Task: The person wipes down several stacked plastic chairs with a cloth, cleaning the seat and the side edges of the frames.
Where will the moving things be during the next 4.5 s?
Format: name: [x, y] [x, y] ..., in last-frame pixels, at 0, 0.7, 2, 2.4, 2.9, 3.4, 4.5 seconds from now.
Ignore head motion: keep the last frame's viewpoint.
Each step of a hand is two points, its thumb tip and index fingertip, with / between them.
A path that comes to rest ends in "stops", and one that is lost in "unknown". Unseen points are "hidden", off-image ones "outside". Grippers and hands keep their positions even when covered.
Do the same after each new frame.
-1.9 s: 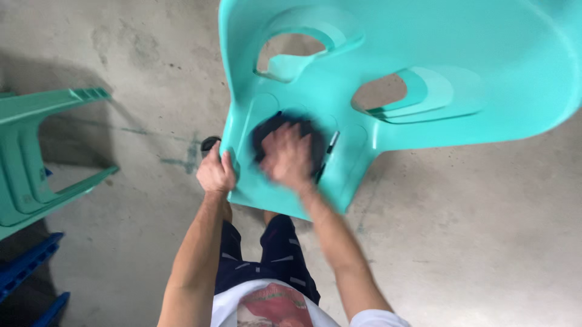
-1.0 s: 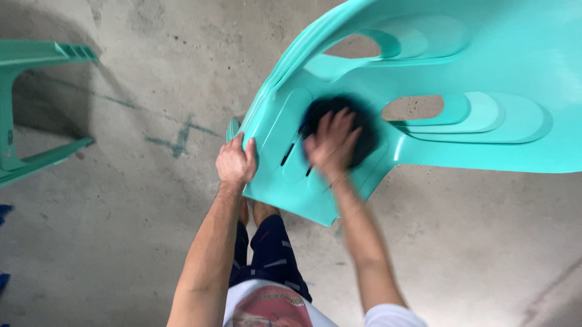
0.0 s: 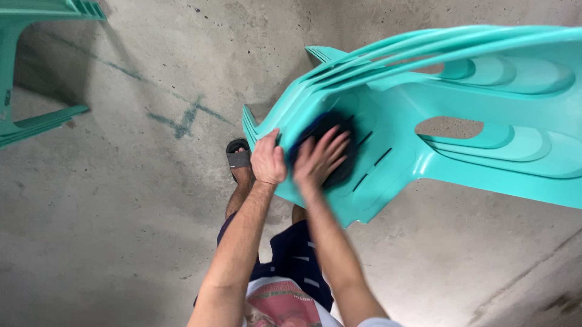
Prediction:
dark round cloth with blue edging: [325, 150] [336, 209] [504, 5] outside [402, 173] [405, 149] [389, 134]
left hand: [280, 145]/[276, 128] [278, 135]/[272, 131] [276, 127]/[271, 125] [270, 122]/[263, 128] [273, 133]/[265, 138] [273, 134]/[267, 137] [277, 137]/[273, 137]
right hand: [307, 138]/[337, 127] [311, 226]/[321, 204] [442, 45]/outside outside [411, 168]/[425, 176] [385, 139]/[415, 130] [364, 127]/[396, 117]

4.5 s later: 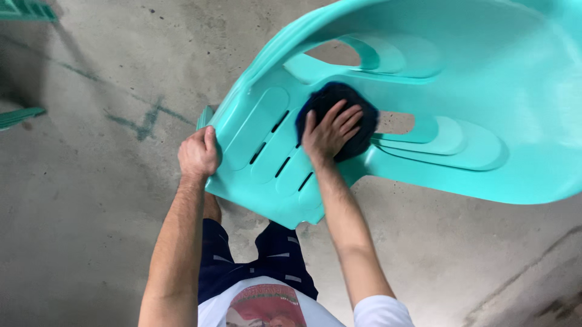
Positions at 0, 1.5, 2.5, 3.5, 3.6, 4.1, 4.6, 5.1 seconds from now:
dark round cloth with blue edging: [336, 121] [268, 133] [268, 176] [257, 196] [258, 173] [243, 196] [277, 124] [283, 191]
left hand: [211, 128]/[212, 129] [210, 131]/[207, 130] [256, 190]/[253, 163] [247, 213]/[242, 185] [248, 190]/[241, 163] [232, 214]/[225, 187] [256, 147]/[252, 114] [267, 208]/[260, 182]
right hand: [310, 115]/[342, 102] [249, 125]/[278, 110] [258, 183]/[261, 161] [248, 210]/[254, 186] [251, 184]/[256, 160] [235, 209]/[242, 184] [262, 136]/[273, 111] [274, 200]/[287, 177]

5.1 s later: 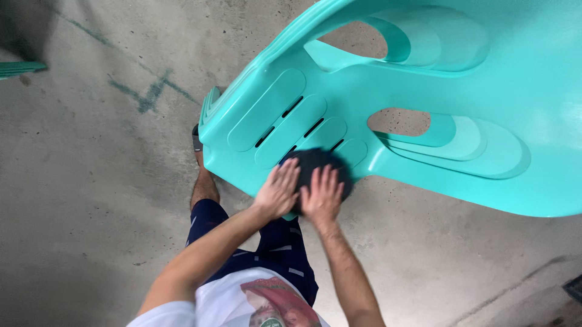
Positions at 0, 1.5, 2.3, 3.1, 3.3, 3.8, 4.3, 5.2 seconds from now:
dark round cloth with blue edging: [315, 180] [278, 164] [579, 48] [408, 155] [368, 165] [368, 145] [328, 113] [243, 154]
left hand: [297, 194]/[295, 166] [242, 108]/[244, 105] [279, 134]/[255, 111] [272, 135]/[247, 112] [267, 138]/[245, 115] [252, 128]/[238, 114] [254, 135]/[239, 116] [209, 186]/[208, 176]
right hand: [302, 187]/[319, 167] [257, 180]/[283, 150] [507, 44]/outside [401, 150]/[424, 164] [362, 164]/[383, 168] [344, 140]/[374, 130] [302, 117]/[328, 96] [237, 168]/[232, 140]

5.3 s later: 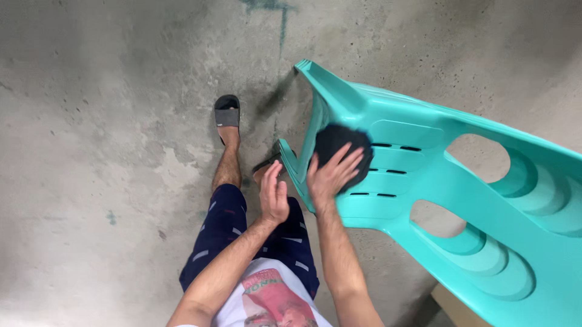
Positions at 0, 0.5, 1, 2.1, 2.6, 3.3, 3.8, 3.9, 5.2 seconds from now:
dark round cloth with blue edging: [342, 157] [313, 176] [303, 185] [284, 192] [345, 185] [345, 151] [315, 192] [313, 187] [366, 153]
left hand: [283, 182]/[279, 164] [336, 170]/[317, 139] [314, 166]/[305, 147] [289, 174]/[279, 169] [374, 202]/[380, 169] [371, 165]/[371, 126] [323, 181]/[313, 157] [325, 186]/[312, 160] [392, 180]/[396, 163]
right hand: [315, 154]/[350, 144] [371, 157]/[394, 149] [365, 156]/[394, 149] [368, 160]/[397, 154] [419, 198]/[415, 185] [366, 228]/[366, 218] [383, 173]/[395, 160] [386, 172]/[398, 160] [397, 202]/[402, 198]

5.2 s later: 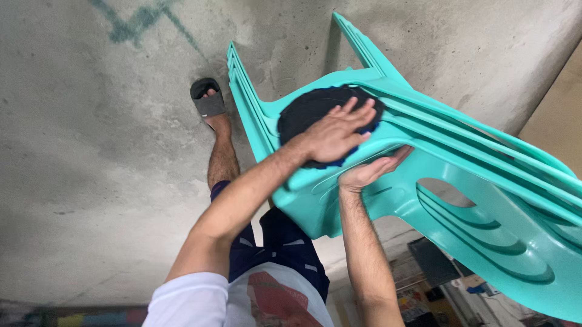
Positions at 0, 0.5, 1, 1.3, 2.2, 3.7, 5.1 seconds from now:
dark round cloth with blue edging: [327, 124] [268, 104] [296, 146] [289, 168] [321, 214] [323, 219] [392, 170]
left hand: [366, 144]/[374, 114] [305, 97]/[298, 75] [306, 184]/[317, 155] [310, 205]/[320, 185] [341, 222]/[349, 209] [365, 239]/[381, 211] [313, 134]/[295, 98]
right hand: [389, 161]/[409, 145] [380, 148]/[407, 137] [383, 122]/[410, 117] [330, 162]/[342, 145] [326, 219]/[324, 215] [334, 222]/[333, 193] [389, 154]/[406, 152]

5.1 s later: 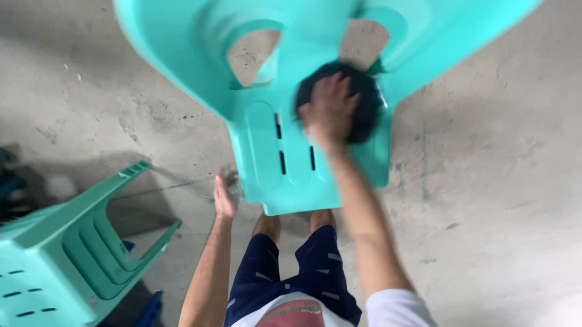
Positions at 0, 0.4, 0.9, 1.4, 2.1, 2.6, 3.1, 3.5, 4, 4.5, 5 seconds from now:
dark round cloth with blue edging: [338, 102] [346, 126] [289, 108] [145, 22] [371, 81] [336, 127] [337, 97] [331, 106] [352, 145] [305, 142] [256, 162]
left hand: [218, 176]/[222, 165] [203, 167]/[223, 158] [212, 158]/[209, 157] [223, 155]/[222, 155] [220, 152]/[218, 154] [221, 155]/[218, 157] [220, 158]/[220, 160] [218, 158]/[218, 158] [219, 157]/[218, 159] [217, 157]/[218, 158] [201, 170]/[205, 163]
right hand: [304, 108]/[323, 82] [315, 124]/[331, 100] [266, 127]/[268, 100] [144, 76]/[85, 28] [369, 75]/[408, 75] [314, 138]/[330, 111] [313, 104]/[339, 79] [305, 104]/[335, 83] [334, 138]/[377, 133] [283, 153]/[298, 126] [238, 170]/[246, 142]

